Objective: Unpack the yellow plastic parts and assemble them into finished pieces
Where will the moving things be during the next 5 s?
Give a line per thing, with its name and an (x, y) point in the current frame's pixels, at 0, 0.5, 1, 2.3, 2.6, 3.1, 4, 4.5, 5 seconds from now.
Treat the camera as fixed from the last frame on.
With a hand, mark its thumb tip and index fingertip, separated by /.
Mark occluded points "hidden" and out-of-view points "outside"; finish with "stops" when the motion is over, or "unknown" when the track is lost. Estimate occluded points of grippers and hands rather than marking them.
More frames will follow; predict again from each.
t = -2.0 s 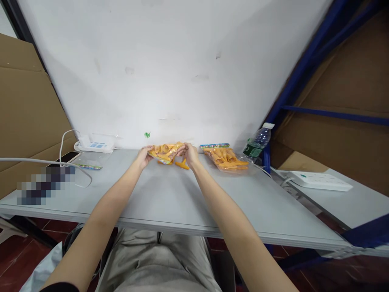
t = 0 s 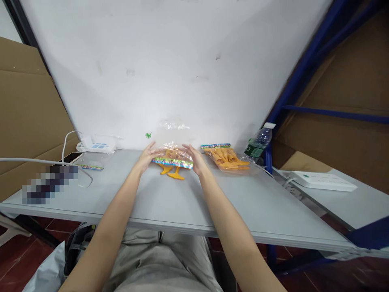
clear plastic bag with colorful header: (173, 151) (167, 161) (168, 157) (171, 168) (171, 169) (172, 169) (189, 154) (118, 131) (93, 156)
left hand: (161, 151)/(156, 140) (155, 151)/(153, 159) (153, 153)/(152, 157) (158, 162)/(156, 148) (157, 162)/(151, 147) (157, 159)/(154, 146) (176, 171)/(192, 166) (120, 150)/(129, 139) (106, 166)/(104, 163)
right hand: (185, 144)/(183, 146) (180, 152)/(180, 158) (183, 152)/(184, 158) (184, 153)/(185, 158) (185, 152)/(185, 156) (185, 152)/(185, 156) (205, 150)/(202, 153) (194, 151)/(192, 155) (191, 151)/(190, 157)

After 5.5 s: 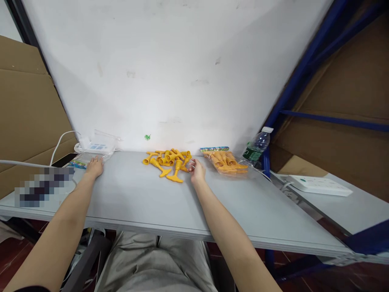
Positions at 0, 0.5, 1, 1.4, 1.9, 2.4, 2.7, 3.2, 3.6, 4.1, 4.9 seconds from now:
clear plastic bag with colorful header: (224, 159) (224, 159) (224, 158) (222, 160) (184, 148) (164, 160) (165, 156) (166, 157) (167, 157) (165, 155) (169, 131)
left hand: (102, 164)/(101, 158) (105, 163)/(103, 158) (123, 156)/(125, 148) (158, 159)/(161, 152) (156, 155)/(163, 157) (140, 149)/(157, 149) (141, 150)/(155, 151) (154, 158)/(159, 160) (157, 159)/(158, 161) (151, 147)/(154, 153) (148, 117)/(152, 117)
right hand: (195, 156)/(193, 159) (217, 162)/(211, 163) (218, 161)/(210, 159) (211, 156)/(203, 157) (183, 154)/(177, 162) (175, 157)/(174, 164) (177, 155)/(178, 154) (178, 156)/(172, 161) (178, 158)/(177, 161) (176, 151)/(173, 154) (188, 119)/(181, 124)

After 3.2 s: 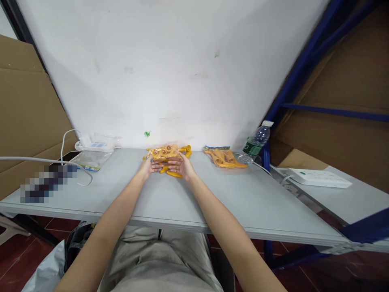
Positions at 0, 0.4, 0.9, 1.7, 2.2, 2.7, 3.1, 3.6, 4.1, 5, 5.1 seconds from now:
clear plastic bag with colorful header: (165, 152) (167, 153) (165, 151) (167, 126) (168, 153) (166, 157) (166, 157) (167, 159) (166, 162) (162, 161) (159, 159)
left hand: (154, 154)/(159, 156) (157, 155)/(158, 157) (150, 144)/(154, 150) (146, 113)/(151, 113) (155, 153)/(158, 151) (156, 152)/(152, 155) (156, 152)/(151, 155) (157, 151)/(154, 157) (154, 147)/(154, 151) (140, 147)/(140, 149) (137, 146)/(138, 148)
right hand: (178, 152)/(172, 157) (177, 154)/(177, 157) (176, 147)/(173, 150) (187, 114)/(180, 120) (182, 146)/(183, 150) (179, 151)/(178, 153) (180, 150)/(179, 151) (181, 148)/(181, 151) (178, 151)/(176, 147) (175, 154)/(173, 157) (174, 155)/(174, 158)

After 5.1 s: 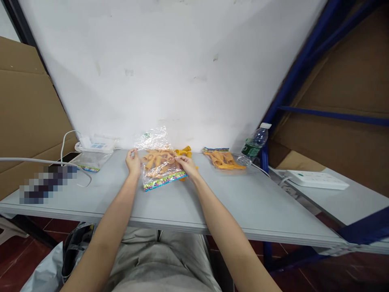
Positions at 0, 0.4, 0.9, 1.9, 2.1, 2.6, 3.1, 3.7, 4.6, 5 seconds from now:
clear plastic bag with colorful header: (159, 161) (165, 148) (175, 142) (93, 149) (93, 153) (93, 155) stops
clear plastic bag with colorful header: (224, 159) (224, 159) (224, 159) (224, 159) (224, 159) (224, 159) (224, 159) (223, 159) (218, 159) (209, 146)
yellow T-shaped plastic part: (177, 174) (177, 174) (177, 174) (177, 174) (177, 174) (175, 171) (179, 164) (181, 166) (181, 166) hidden
left hand: (137, 147)/(138, 149) (150, 150)/(150, 158) (164, 164)/(167, 150) (95, 166)/(99, 162) (100, 164)/(98, 161) (105, 164)/(110, 155) unknown
right hand: (174, 156)/(174, 160) (181, 151)/(179, 152) (188, 148)/(184, 149) (171, 157)/(170, 158) (171, 158)/(170, 159) (168, 163)/(167, 164) (175, 169)/(169, 168) (203, 159)/(203, 158) (213, 153)/(207, 154) (212, 140)/(203, 142)

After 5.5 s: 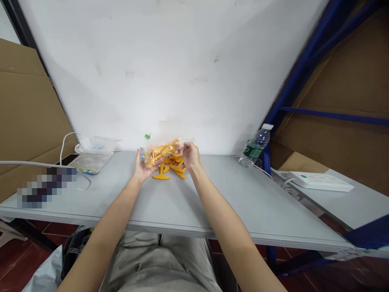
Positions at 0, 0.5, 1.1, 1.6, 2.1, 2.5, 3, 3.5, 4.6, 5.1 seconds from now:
clear plastic bag with colorful header: (163, 152) (163, 155) (159, 156) (160, 155) (162, 149) (163, 133) (159, 126) (170, 155) (168, 165) (166, 167)
left hand: (139, 148)/(156, 150) (155, 156)/(158, 153) (151, 156)/(152, 151) (147, 151)/(154, 154) (152, 141)/(155, 145) (155, 119)/(159, 125) (148, 120)/(155, 120) (159, 158)/(159, 159) (156, 154)/(154, 159) (151, 153)/(150, 160)
right hand: (184, 142)/(182, 148) (181, 150)/(181, 151) (165, 159)/(167, 167) (166, 160)/(164, 162) (172, 146)/(174, 144) (181, 124)/(183, 118) (193, 121)/(190, 125) (182, 150)/(182, 152) (180, 154)/(181, 156) (180, 153)/(184, 162)

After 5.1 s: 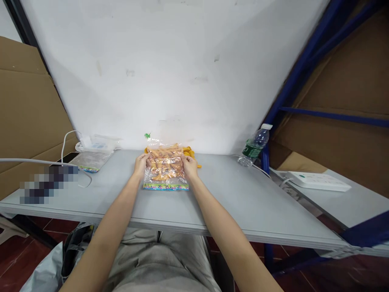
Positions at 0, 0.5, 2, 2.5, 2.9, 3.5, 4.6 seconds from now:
clear plastic bag with colorful header: (166, 165) (164, 168) (95, 146) (94, 151) (92, 154) stops
yellow plastic part: hidden hidden hidden hidden (173, 162) (173, 162) (169, 154)
left hand: (151, 151)/(150, 159) (146, 148)/(145, 157) (91, 162)/(97, 155) (104, 163)/(96, 154) (123, 156)/(124, 148) (150, 151)/(153, 151) (155, 148)/(151, 151)
right hand: (180, 152)/(184, 161) (176, 153)/(179, 160) (178, 154)/(177, 153) (174, 156)/(174, 155) (172, 158)/(172, 157) (172, 160)/(171, 158) (175, 151)/(175, 155)

